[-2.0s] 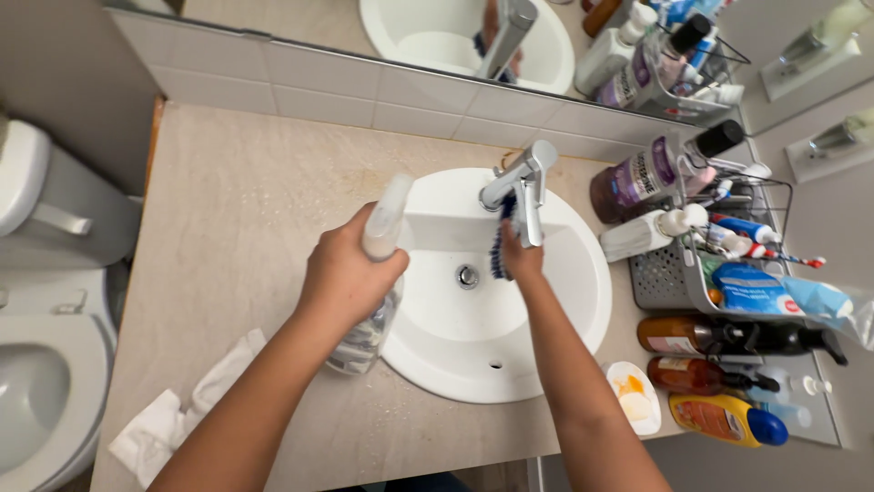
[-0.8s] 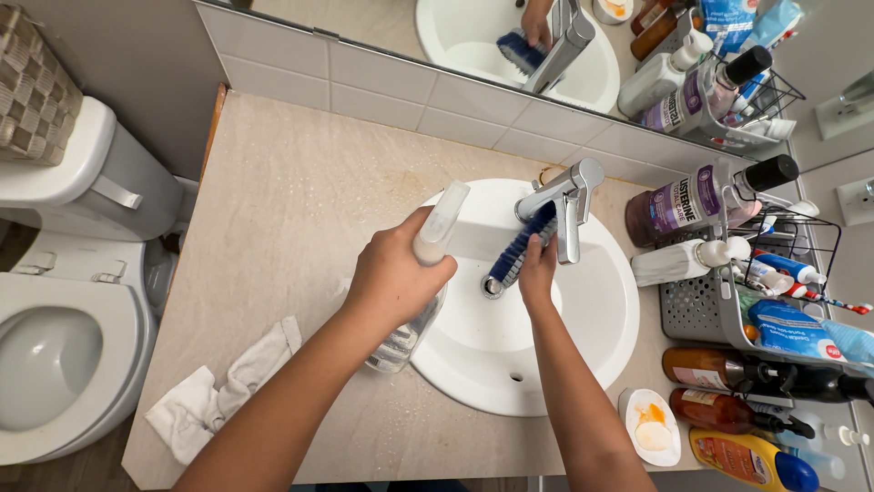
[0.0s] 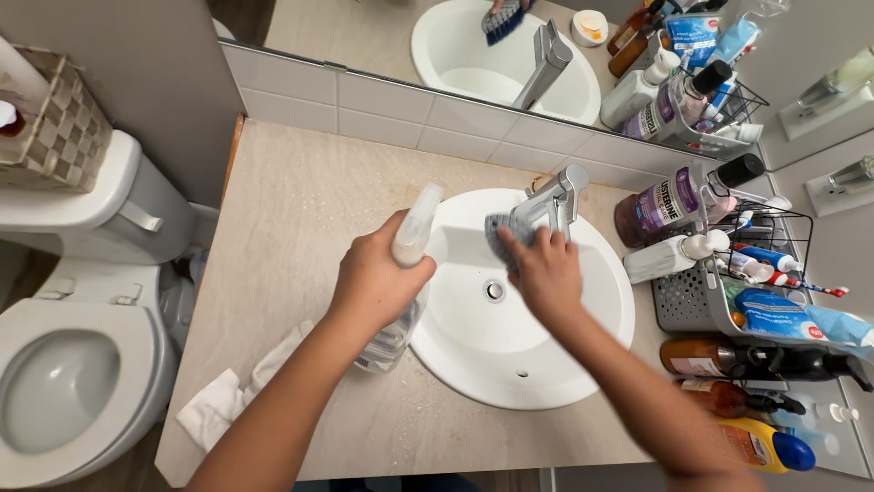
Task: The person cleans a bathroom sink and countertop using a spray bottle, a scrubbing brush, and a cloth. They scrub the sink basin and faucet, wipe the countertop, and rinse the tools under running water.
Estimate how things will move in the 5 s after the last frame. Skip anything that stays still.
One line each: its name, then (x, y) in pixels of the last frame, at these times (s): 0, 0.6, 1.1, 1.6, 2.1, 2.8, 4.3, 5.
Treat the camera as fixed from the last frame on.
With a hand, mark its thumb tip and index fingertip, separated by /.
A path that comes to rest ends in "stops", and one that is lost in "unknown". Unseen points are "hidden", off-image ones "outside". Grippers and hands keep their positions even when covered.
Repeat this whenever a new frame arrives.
clear spray bottle: (396, 307) (391, 314) (410, 213) (417, 167) (416, 163) (411, 173) stops
blue scrubbing brush: (507, 238) (575, 194) (554, 181) (488, 240) (592, 280) (565, 229) (348, 400) (327, 407)
white cloth: (243, 390) (243, 390) (243, 390) (243, 390) (243, 390) (243, 390) (209, 404) (163, 449)
left hand: (426, 261)/(420, 218) (420, 268)/(416, 222) (437, 185)/(427, 133) (434, 141)/(425, 103) (434, 136)/(425, 111) (439, 207)/(415, 187) (205, 412)/(183, 399) (171, 436)/(152, 417)
right hand: (516, 275)/(505, 233) (542, 215)/(546, 203) (532, 187)/(541, 173) (472, 261)/(487, 227) (592, 288)/(608, 257) (580, 211)/(580, 201) (343, 429)/(335, 389) (327, 439)/(320, 400)

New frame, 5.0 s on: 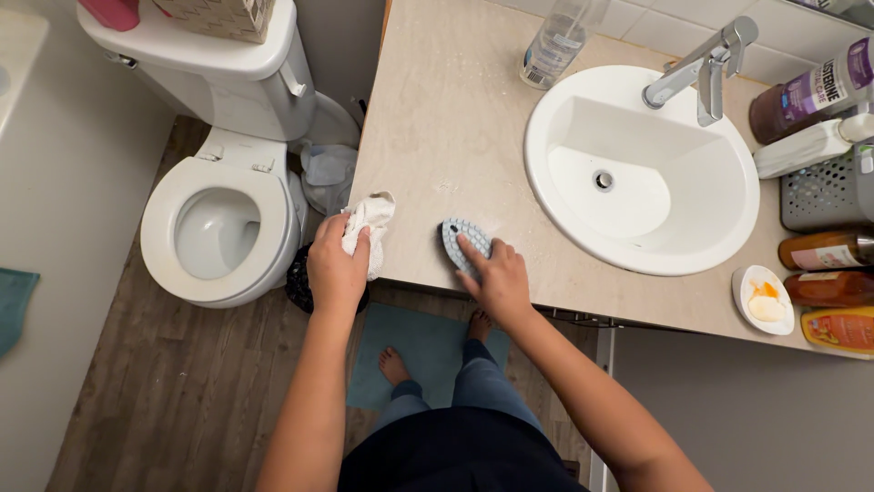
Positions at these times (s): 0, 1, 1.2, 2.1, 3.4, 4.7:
clear spray bottle: (560, 38) (560, 38) (560, 38) (560, 38) (395, 293) (374, 347)
blue scrubbing brush: (467, 246) (569, 244) (598, 229) (640, 206) (543, 227) (515, 223)
white cloth: (369, 227) (424, 91) (444, 41) (469, 40) stops
left hand: (364, 228)/(348, 214) (419, 96)/(411, 80) (436, 41)/(425, 26) (592, 27)/outside (454, 231)/(449, 213) (419, 279)/(414, 264)
right hand: (464, 273)/(463, 238) (561, 252)/(582, 218) (591, 237)/(615, 202) (639, 208)/(653, 178) (536, 230)/(552, 194) (496, 240)/(513, 205)

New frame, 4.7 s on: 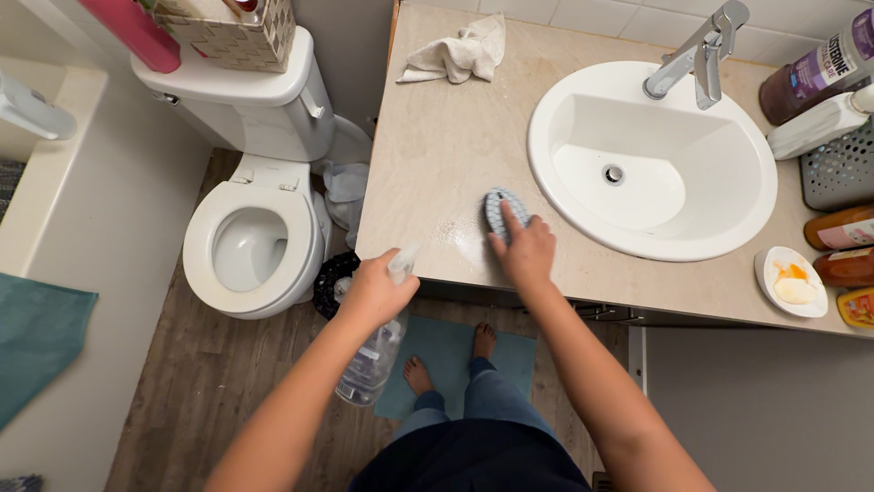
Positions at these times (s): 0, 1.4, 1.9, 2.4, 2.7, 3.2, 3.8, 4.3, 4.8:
clear spray bottle: (374, 342) (367, 335) (363, 340) (360, 343) (358, 344) (357, 347) (351, 349) (336, 336) (334, 326)
blue scrubbing brush: (507, 219) (538, 230) (434, 265) (445, 193) (425, 254) (467, 159) (392, 210) (376, 244) (392, 180)
left hand: (412, 274)/(408, 261) (394, 263)/(388, 253) (388, 267)/(383, 254) (379, 272)/(375, 261) (376, 271)/(373, 258) (377, 271)/(371, 274) (368, 273)/(364, 269) (346, 261)/(345, 248) (345, 251)/(343, 244)
right hand: (490, 237)/(504, 202) (529, 251)/(536, 216) (435, 289)/(424, 251) (442, 219)/(437, 182) (432, 280)/(415, 245) (466, 182)/(462, 147) (400, 233)/(382, 198) (384, 270)/(358, 236) (393, 208)/(381, 170)

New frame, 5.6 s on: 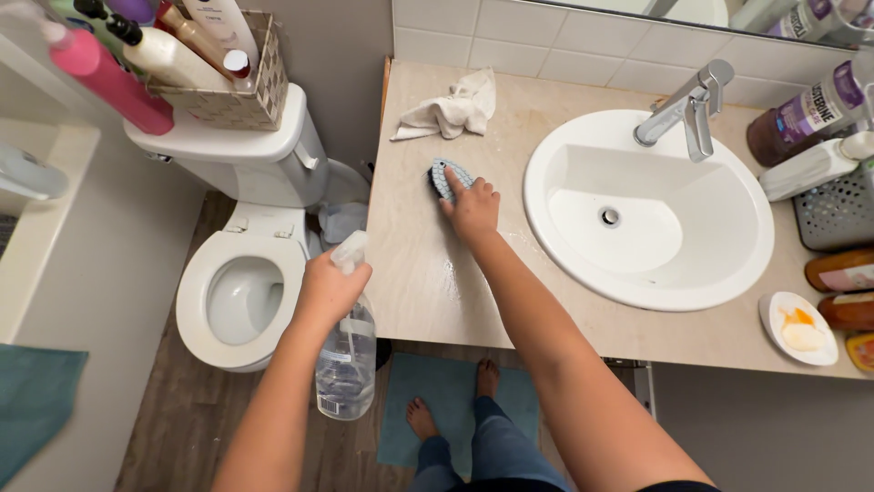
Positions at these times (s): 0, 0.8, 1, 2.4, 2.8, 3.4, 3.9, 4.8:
clear spray bottle: (345, 344) (338, 329) (342, 317) (399, 215) (408, 177) (407, 154) stops
blue scrubbing brush: (452, 183) (508, 214) (505, 249) (507, 279) (515, 222) (583, 225) (617, 230) (669, 235)
chrome faucet lever: (716, 85) (716, 85) (716, 85) (716, 85) (716, 85) (716, 85) (716, 85) (721, 106)
left hand: (364, 266)/(358, 258) (367, 251)/(361, 249) (371, 246)/(364, 242) (410, 175)/(407, 153) (419, 129)/(410, 106) (418, 106)/(415, 84) (424, 105)/(415, 83) (696, 142)/(683, 159)
right hand: (442, 204)/(446, 170) (493, 235)/(498, 200) (494, 272)/(500, 235) (502, 305)/(502, 265) (524, 211)/(514, 203) (608, 212)/(571, 210) (645, 220)/(606, 216) (692, 216)/(662, 222)

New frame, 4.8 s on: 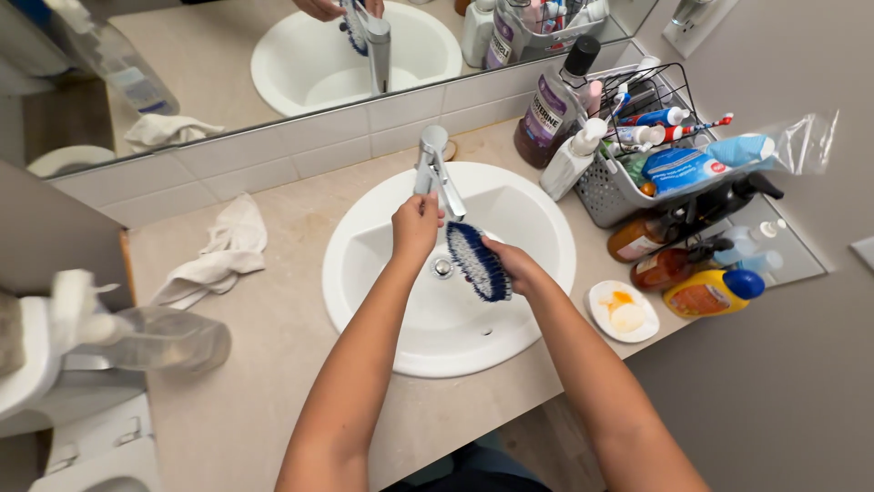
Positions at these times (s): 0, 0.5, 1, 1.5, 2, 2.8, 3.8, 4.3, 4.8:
blue scrubbing brush: (478, 261) (474, 248) (476, 264) (464, 256) (475, 257) (469, 262) (464, 256) (449, 230) (464, 237)
left hand: (436, 192)/(440, 206) (438, 167)/(444, 197) (413, 175)/(424, 199) (448, 231)/(423, 225) (446, 238)/(445, 237) (445, 239)/(441, 236) (446, 236)/(435, 230) (460, 235)/(439, 222) (477, 233)/(458, 213)
right hand: (485, 237)/(468, 250) (474, 224)/(462, 238) (469, 240)/(460, 249) (460, 232)/(451, 226) (474, 247)/(470, 226) (469, 246)/(463, 232) (455, 241)/(456, 228) (463, 237)/(461, 221) (479, 242)/(466, 215)

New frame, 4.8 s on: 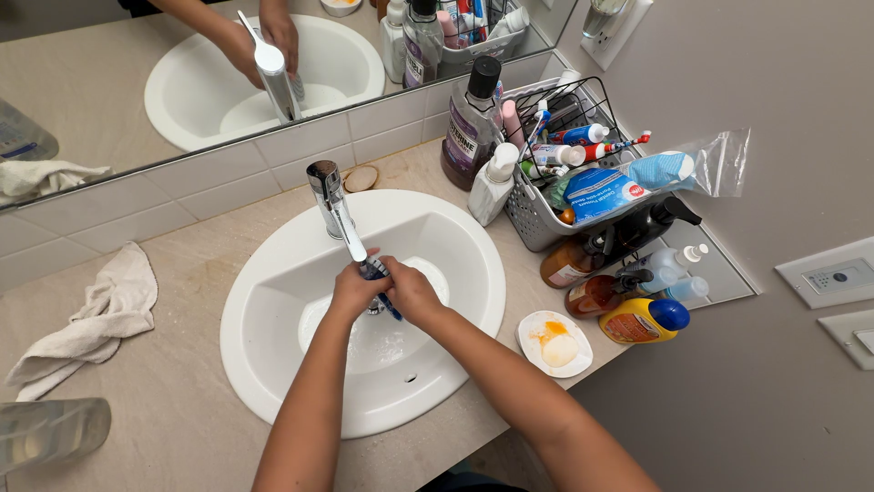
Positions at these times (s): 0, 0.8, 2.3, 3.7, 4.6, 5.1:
blue scrubbing brush: (378, 283) (380, 294) (368, 290) (359, 306) (350, 328) (352, 313)
chrome faucet lever: (325, 183) (325, 183) (325, 183) (338, 191) (346, 179) (346, 179)
left hand: (393, 278)/(375, 255) (384, 278)/(365, 266) (372, 280)/(359, 262) (359, 291)/(338, 272) (274, 325)/(277, 305) (257, 321)/(230, 306)
right hand: (393, 289)/(378, 260) (384, 285)/(382, 258) (367, 271)/(370, 269) (357, 250)/(329, 225) (373, 351)/(365, 299) (371, 336)/(361, 292)

